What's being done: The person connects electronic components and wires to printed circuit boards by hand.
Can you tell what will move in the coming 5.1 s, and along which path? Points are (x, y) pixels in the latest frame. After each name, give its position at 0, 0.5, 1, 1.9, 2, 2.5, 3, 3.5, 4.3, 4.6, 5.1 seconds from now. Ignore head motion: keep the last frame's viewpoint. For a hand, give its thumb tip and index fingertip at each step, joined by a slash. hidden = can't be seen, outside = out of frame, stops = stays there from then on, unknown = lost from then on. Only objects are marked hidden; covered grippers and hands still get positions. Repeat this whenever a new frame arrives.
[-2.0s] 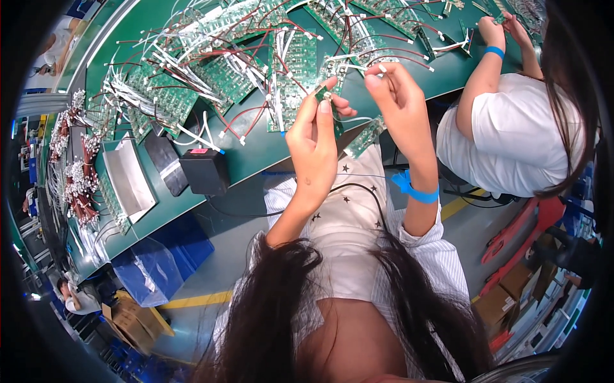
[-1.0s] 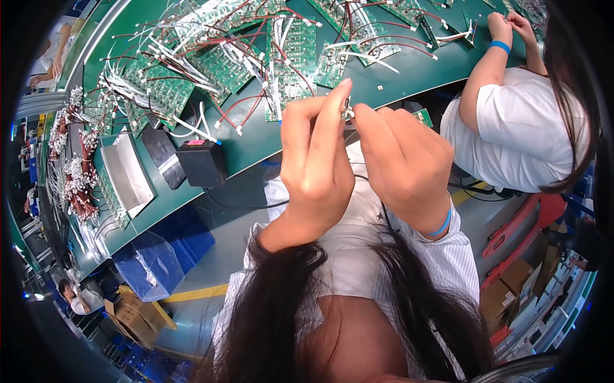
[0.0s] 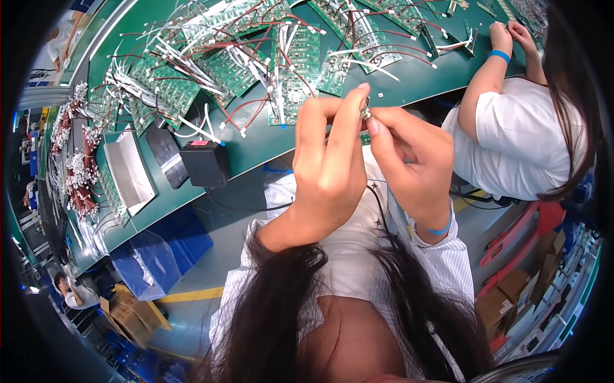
small wired circuit board assembly: (366, 112) (358, 92) (354, 99) (300, 80) (306, 79) (322, 91) (386, 52) outside hidden hidden hidden
left hand: (352, 124)/(360, 88) (347, 103)/(363, 75) (338, 101)/(357, 77) (287, 62)/(304, 38) (289, 62)/(306, 36) (316, 88)/(309, 57) (335, 85)/(323, 44) (372, 145)/(375, 116) (352, 159)/(359, 134) (354, 164)/(361, 140) (363, 182)/(372, 163)
right hand: (373, 131)/(371, 121) (374, 108)/(360, 108) (363, 111)/(362, 106) (377, 110)/(372, 71) (362, 122)/(353, 92) (355, 121)/(339, 114) (401, 87)/(409, 83) (502, 9)/(496, 9) (476, 1)/(473, 2) (479, 30)/(479, 25) (441, 52)/(446, 50)

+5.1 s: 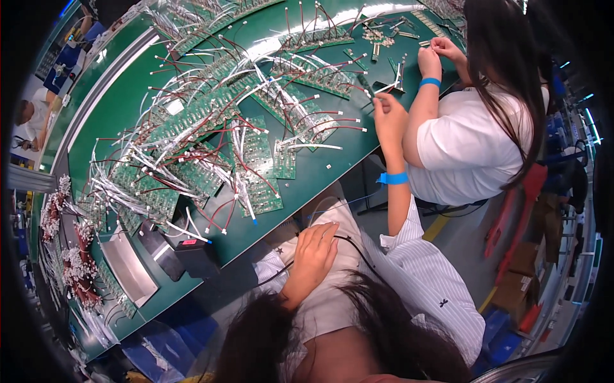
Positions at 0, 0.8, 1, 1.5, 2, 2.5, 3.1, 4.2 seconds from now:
narrow circuit board with red and white wires: (366, 88) (296, 202) (285, 212) (312, 225) (316, 221) (308, 217) (378, 125) (362, 114)
double circuit board with wires: (284, 160) (284, 160) (284, 160) (284, 160) (284, 160) (284, 160) (284, 160) (293, 168)
left hand: (334, 243)/(337, 225) (307, 206)/(294, 179) (299, 216)/(284, 191) (318, 233)/(311, 210) (322, 229)/(315, 206) (313, 224)/(306, 202) (313, 201)/(308, 180) (299, 176)/(283, 158)
right hand: (374, 102)/(378, 98) (336, 200)/(328, 190) (327, 210)/(320, 202) (338, 214)/(327, 209) (336, 212)/(331, 207) (349, 197)/(333, 191) (393, 126)/(392, 124) (325, 200)/(317, 195)

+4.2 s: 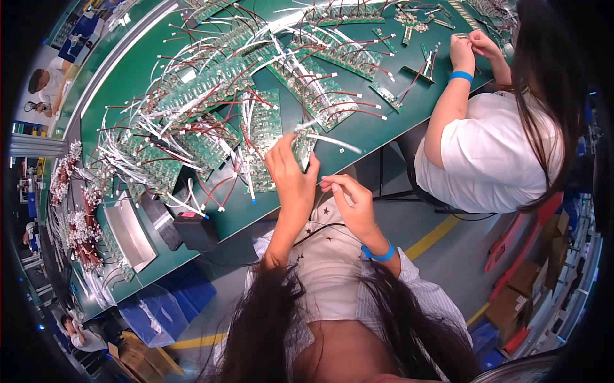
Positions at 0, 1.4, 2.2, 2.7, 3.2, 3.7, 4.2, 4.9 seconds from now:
double circuit board with wires: (303, 148) (336, 193) (309, 191) (306, 189) (341, 226) (324, 219) (334, 236) (302, 243)
left hand: (309, 157)/(295, 137) (328, 199)/(318, 192) (299, 198)/(299, 188) (299, 197)/(298, 186) (329, 238)/(334, 223) (311, 237)/(315, 220) (318, 258)/(327, 245) (292, 241)/(300, 212)
right hand: (333, 185)/(327, 179) (349, 190)/(340, 174) (322, 190)/(319, 181) (324, 190)/(320, 179) (358, 207)/(355, 200) (354, 225)/(346, 214) (361, 227)/(348, 213) (306, 228)/(294, 231)

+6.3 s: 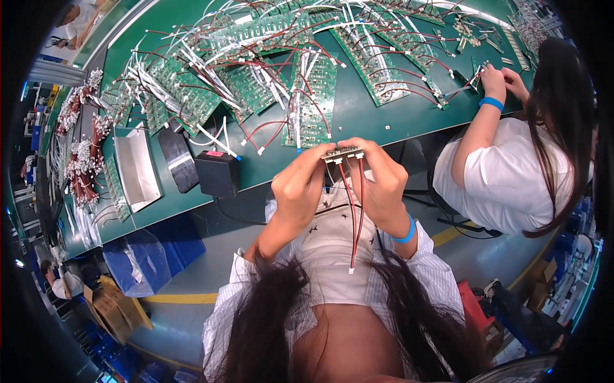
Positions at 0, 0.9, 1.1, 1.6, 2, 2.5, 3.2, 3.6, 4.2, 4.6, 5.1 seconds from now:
double circuit board with wires: (343, 156) (393, 148) (428, 127) (377, 128) (362, 104) stops
circuit board panel with many wires: (312, 100) (312, 100) (312, 100) (312, 100) (312, 100) (310, 129) (270, 135) (286, 147) (323, 158) stops
left hand: (321, 159)/(328, 146) (342, 180)/(338, 154) (328, 172)/(325, 161) (325, 154)/(289, 136) (330, 153)/(293, 141) (323, 185)/(265, 166) (273, 208)/(236, 188) (242, 198)/(223, 171) (295, 181)/(290, 172) (293, 172)/(290, 165) (292, 173)/(291, 169)
right hand: (352, 157)/(351, 143) (387, 163)/(389, 153) (425, 137)/(424, 133) (382, 146)/(387, 139) (367, 111)/(373, 105) (322, 138)/(310, 135) (284, 184)/(276, 174) (383, 139)/(364, 108) (371, 166)/(375, 135) (369, 157)/(378, 132) (369, 163)/(382, 132)

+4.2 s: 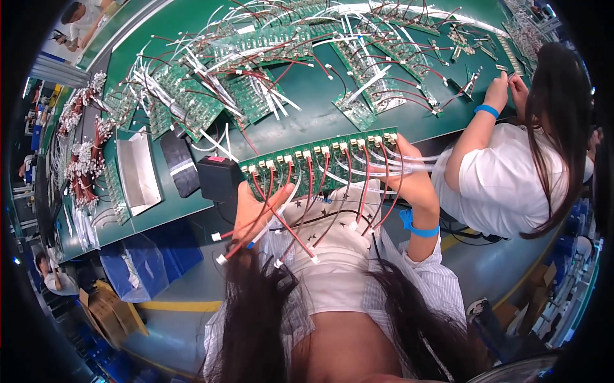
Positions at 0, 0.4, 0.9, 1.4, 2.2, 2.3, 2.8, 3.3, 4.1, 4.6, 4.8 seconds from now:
circuit board panel with many wires: (321, 165) (323, 161) (325, 165) (326, 160) (284, 161) (259, 160) (238, 166) (265, 156) (325, 163) (290, 167) (230, 174)
short wired circuit panel section: hidden hidden hidden hidden (385, 148) (371, 149) (327, 134) (323, 124) stops
short wired circuit panel section: hidden hidden hidden hidden hidden hidden hidden hidden hidden (370, 156) (354, 167)
left hand: (293, 188)/(289, 179) (291, 178)/(288, 172) (291, 179)/(290, 175) (299, 181)/(295, 177) (280, 180)/(269, 167) (261, 183)/(243, 162) (228, 191)/(218, 172) (260, 181)/(246, 159) (317, 178)/(313, 171) (303, 170)/(299, 156) (254, 175)/(248, 158)
right hand: (368, 172)/(371, 142) (366, 163)/(374, 139) (366, 169)/(378, 139) (357, 171)/(365, 155) (369, 161)/(367, 153) (365, 155)/(362, 150) (335, 135)/(342, 123) (347, 160)/(348, 153) (342, 173)/(346, 152) (353, 167)/(360, 153) (349, 179)/(349, 162)

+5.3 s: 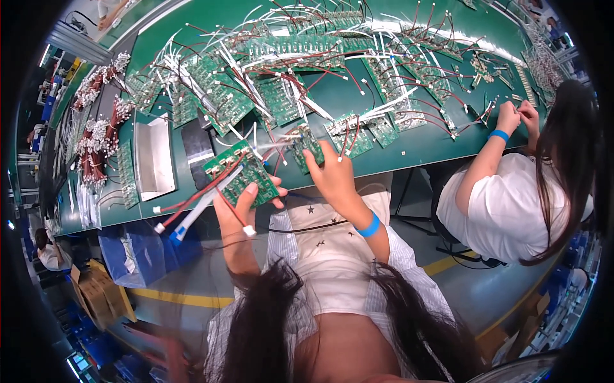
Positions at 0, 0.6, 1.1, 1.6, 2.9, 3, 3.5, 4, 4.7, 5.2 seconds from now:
circuit board panel with many wires: (243, 177) (289, 155) (318, 153) (345, 164) (354, 166) (356, 167) (352, 169) (318, 151) stops
short wired circuit panel section: (306, 148) (298, 146) (291, 143) (291, 143) (291, 143) (291, 143) (291, 143) (291, 143) hidden hidden
single narrow wired circuit board: hidden hidden hidden hidden hidden hidden hidden (390, 166) (435, 136) (450, 159)
left hand: (256, 184)/(255, 164) (290, 164)/(283, 150) (311, 174)/(303, 155) (325, 184)/(320, 165) (349, 173)/(342, 158) (347, 173)/(343, 160) (340, 175)/(337, 164) (335, 161)/(325, 150) (322, 163)/(312, 137) (322, 158)/(315, 139)
right hand: (306, 154)/(318, 150) (322, 156)/(326, 142) (319, 174)/(314, 156) (345, 186)/(349, 167) (372, 170)/(375, 159) (374, 171)/(377, 158) (368, 176)/(372, 163) (380, 172)/(387, 172) (434, 143)/(440, 140) (452, 168)/(452, 162)

